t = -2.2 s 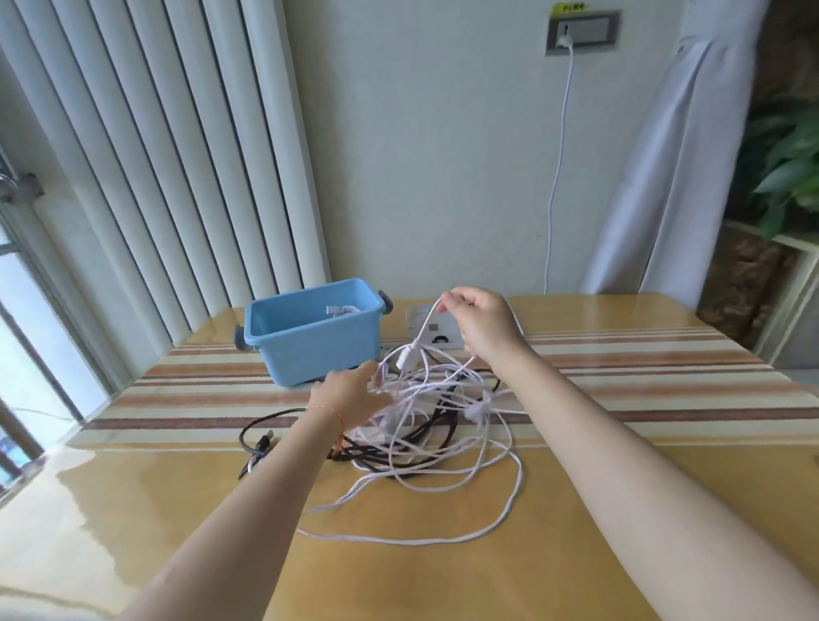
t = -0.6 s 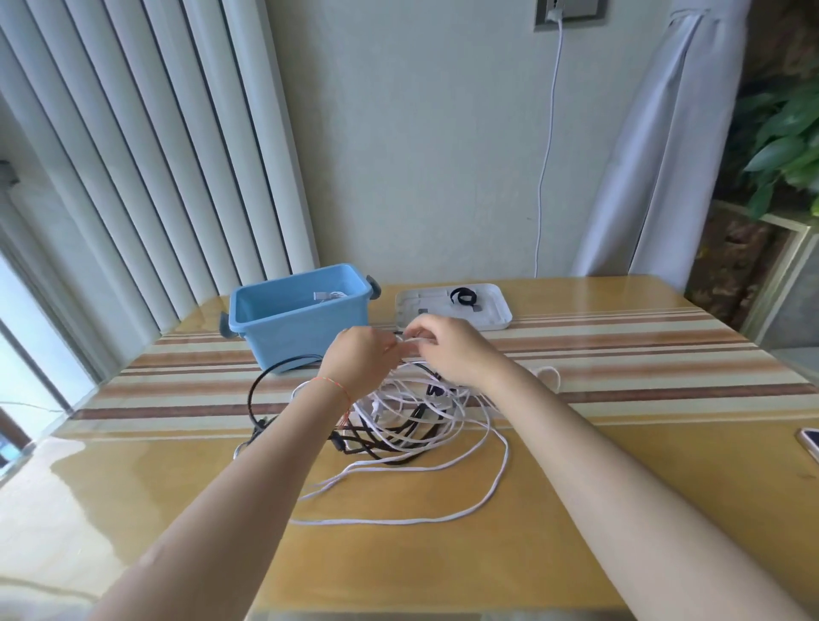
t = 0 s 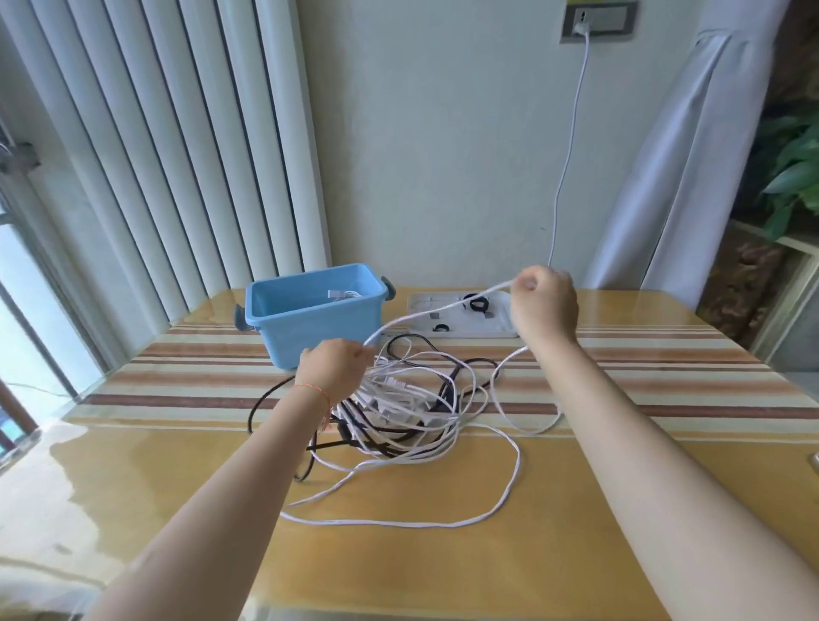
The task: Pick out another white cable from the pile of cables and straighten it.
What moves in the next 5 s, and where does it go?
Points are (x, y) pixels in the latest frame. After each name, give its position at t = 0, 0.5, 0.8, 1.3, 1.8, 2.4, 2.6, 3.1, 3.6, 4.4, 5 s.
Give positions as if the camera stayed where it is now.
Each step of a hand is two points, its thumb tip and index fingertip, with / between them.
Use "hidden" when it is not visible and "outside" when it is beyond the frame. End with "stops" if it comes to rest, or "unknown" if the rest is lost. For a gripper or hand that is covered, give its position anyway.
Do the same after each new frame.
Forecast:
white cable: (467, 301) (424, 380) (435, 332) (422, 349) (396, 388) (388, 391) (388, 390) (365, 267) (402, 357) (416, 343) (421, 398)
tangle of black and white cables: (397, 410) (399, 418) (399, 412) (404, 397) (390, 421) (385, 421) (381, 423) (363, 413) (381, 411) (371, 407) (388, 429)
left hand: (369, 343)/(361, 367) (414, 371)/(402, 370) (388, 379)/(368, 394) (418, 325)/(401, 343) (377, 356)/(392, 328) (346, 352)/(358, 348) (369, 357)/(394, 354) (330, 340)/(329, 355) (385, 349)/(364, 368) (361, 315)/(361, 340) (419, 358)/(397, 377)
right hand: (530, 286)/(518, 284) (420, 355)/(410, 357) (458, 310)/(459, 325) (443, 323)/(428, 311) (399, 358)/(394, 369) (390, 372)/(395, 376) (385, 377)/(392, 386) (415, 244)/(410, 261) (428, 314)/(416, 305) (448, 315)/(453, 337) (430, 317)/(413, 283)

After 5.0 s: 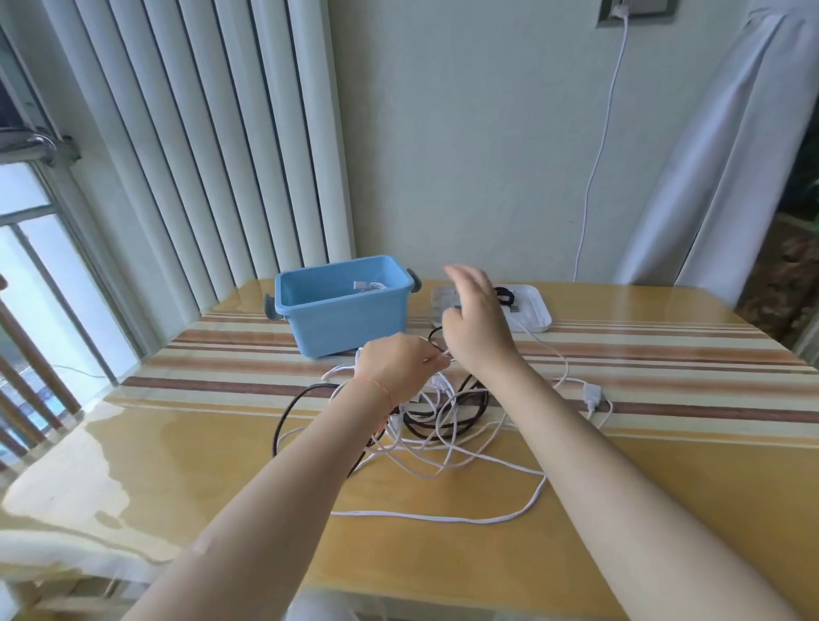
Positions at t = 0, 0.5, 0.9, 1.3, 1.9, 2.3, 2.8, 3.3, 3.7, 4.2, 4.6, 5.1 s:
white cable: (448, 391) (384, 394) (371, 398) (380, 321) (417, 311) (430, 398) (434, 395) (450, 350) (443, 355) (450, 361) (425, 345) (422, 377)
tangle of black and white cables: (416, 420) (384, 437) (372, 434) (357, 394) (349, 406) (336, 403) (304, 401) stops
left hand: (447, 350)/(424, 369) (398, 406)/(378, 374) (380, 408)/(356, 366) (363, 344)/(366, 313) (348, 356)/(357, 313) (364, 342)/(370, 342) (426, 348)/(434, 354) (341, 320)/(359, 319) (447, 328)/(447, 354) (444, 345)/(435, 373) (373, 331)/(363, 342) (418, 320)/(425, 329)
right hand: (459, 310)/(442, 275) (385, 374)/(397, 398) (361, 390)/(365, 391) (378, 285)/(376, 291) (457, 298)/(444, 304) (405, 336)/(386, 324) (421, 321)/(411, 325) (500, 360)/(495, 362) (447, 371)/(453, 384) (472, 335)/(497, 350) (505, 356)/(507, 351) (464, 392)/(472, 410)

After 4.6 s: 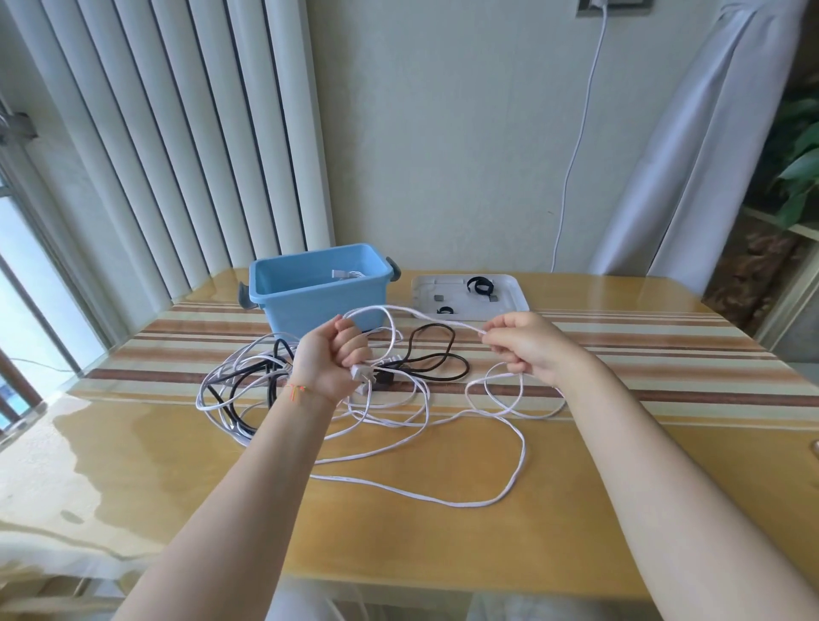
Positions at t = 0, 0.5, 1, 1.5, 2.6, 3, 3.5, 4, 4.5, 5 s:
white cable: (403, 333) (400, 364) (434, 368) (393, 337) (439, 382) (392, 344) (418, 367) (433, 365) (383, 348) (423, 375)
left hand: (350, 319)/(340, 330) (396, 307)/(402, 317) (433, 334)/(414, 363) (345, 325)/(334, 352) (449, 364)/(411, 382) (352, 326)/(345, 350) (416, 333)/(421, 351) (438, 338)/(423, 370) (343, 331)/(343, 351) (435, 328)/(433, 364)
right hand: (482, 343)/(484, 339) (442, 379)/(449, 397) (447, 354)/(441, 346) (477, 331)/(482, 330) (459, 365)/(464, 361) (489, 350)/(496, 345) (432, 391)/(439, 393) (456, 339)/(449, 341) (490, 355)/(497, 352) (424, 348)/(434, 365)

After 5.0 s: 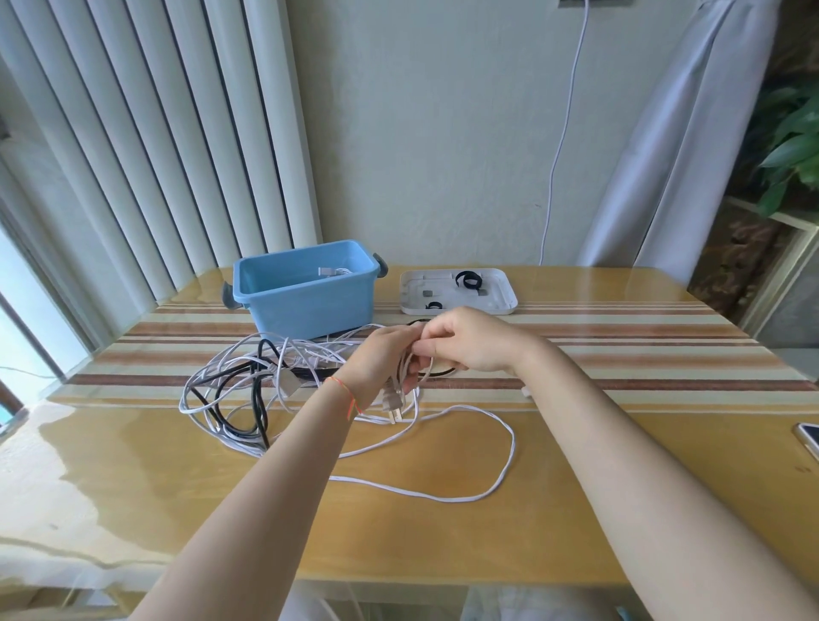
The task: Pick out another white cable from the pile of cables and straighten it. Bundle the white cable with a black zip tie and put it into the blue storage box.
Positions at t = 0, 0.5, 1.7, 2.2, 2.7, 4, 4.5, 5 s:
white cable: (409, 371) (396, 357) (379, 343) (424, 370) (437, 359) (422, 326) (434, 388) (430, 393)
black cable tie: (434, 305) (434, 305) (434, 305) (434, 305) (434, 305) (453, 282) (444, 346) (436, 353)
left hand: (422, 323)/(420, 360) (414, 320)/(414, 346) (346, 319)/(344, 344) (422, 329)/(411, 350) (442, 311)/(435, 336) (417, 299)/(413, 300) (431, 340)/(432, 355) (432, 342)/(441, 347)
right hand: (410, 344)/(421, 361) (428, 365)/(428, 389) (467, 366)/(466, 363) (416, 338)/(418, 336) (438, 316)/(437, 332) (448, 286)/(454, 293) (445, 352)/(437, 348) (444, 362)/(438, 357)

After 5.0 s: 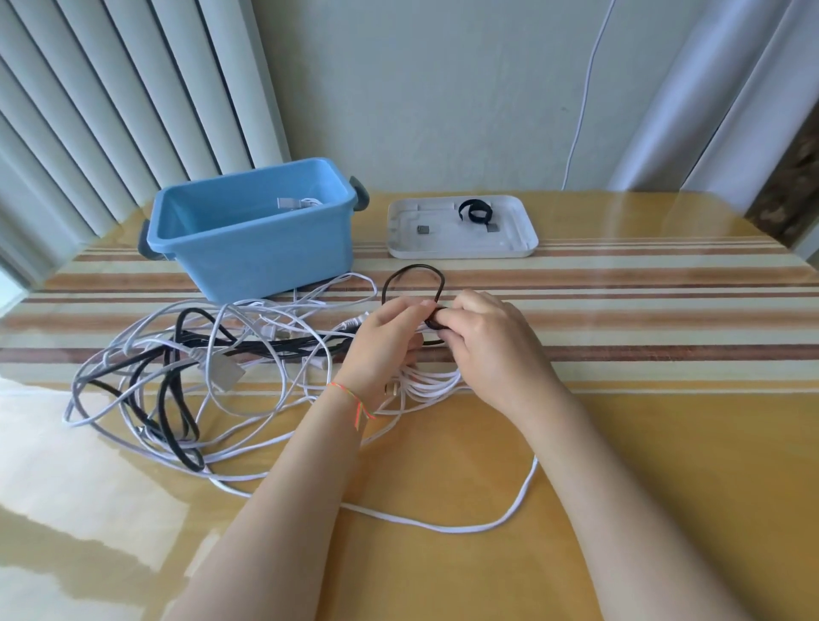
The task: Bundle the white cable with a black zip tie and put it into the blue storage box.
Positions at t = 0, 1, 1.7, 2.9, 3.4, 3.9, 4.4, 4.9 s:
white cable: (426, 374) (421, 378) (427, 374) (434, 367) (432, 361) (458, 367) stops
black cable tie: (435, 319) hidden (432, 332) (454, 317) (441, 323) (468, 308) (465, 307) (459, 335)
left hand: (429, 305)/(441, 311) (421, 322)/(434, 325) (427, 319)/(423, 326) (430, 318)/(443, 315) (425, 316)/(430, 312) (444, 326)/(450, 331) (452, 329)/(447, 322) (450, 338)/(455, 327)
right hand: (445, 330)/(438, 323) (448, 340)/(439, 344) (458, 340)/(449, 336) (437, 332)/(449, 321) (438, 334)/(433, 320) (458, 312)/(465, 305) (457, 315)/(467, 313) (468, 327)/(450, 341)

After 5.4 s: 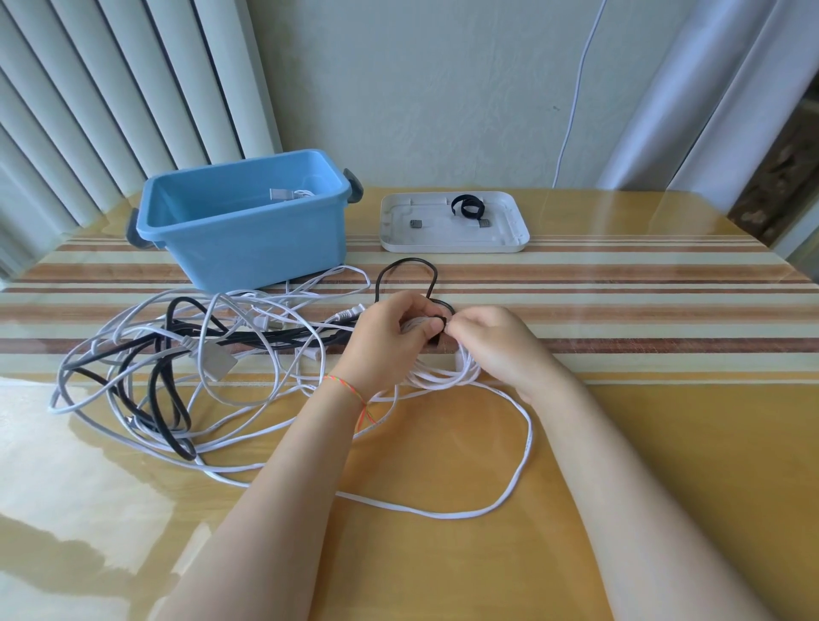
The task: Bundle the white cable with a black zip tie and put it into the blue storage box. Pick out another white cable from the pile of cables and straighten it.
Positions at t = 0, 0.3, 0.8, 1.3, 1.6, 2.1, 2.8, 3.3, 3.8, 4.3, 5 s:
white cable: (442, 361) (429, 358) (440, 357) (431, 357) (437, 334) (346, 151) (207, 211) stops
black cable tie: (440, 325) (432, 328) (443, 315) (430, 317) (445, 294) (386, 128) hidden hidden hidden hidden hidden
tangle of black and white cables: (218, 370) (218, 370) (218, 370) (218, 370) (218, 370) (218, 370) (218, 370) (218, 370) (233, 384) (287, 381) (198, 420)
white cable: hidden hidden hidden hidden hidden hidden hidden hidden (333, 341) (379, 301) (243, 298)
left hand: (432, 324)/(436, 319) (423, 317)/(422, 318) (431, 315)/(436, 317) (424, 316)/(420, 317) (426, 295)/(429, 288) (242, 180)/(248, 170) (154, 204)/(150, 192) (215, 210)/(223, 223) (281, 354)/(298, 313) (293, 317)/(256, 301) (200, 277)/(202, 264)
right hand: (449, 328)/(464, 342) (425, 341)/(429, 327) (448, 305)/(449, 306) (433, 321)/(432, 309) (439, 296)/(436, 293) (376, 134)/(377, 139) (241, 207)/(250, 204) (264, 193)/(269, 205) (362, 360)/(359, 347) (453, 290)/(444, 284) (243, 329)/(247, 312)

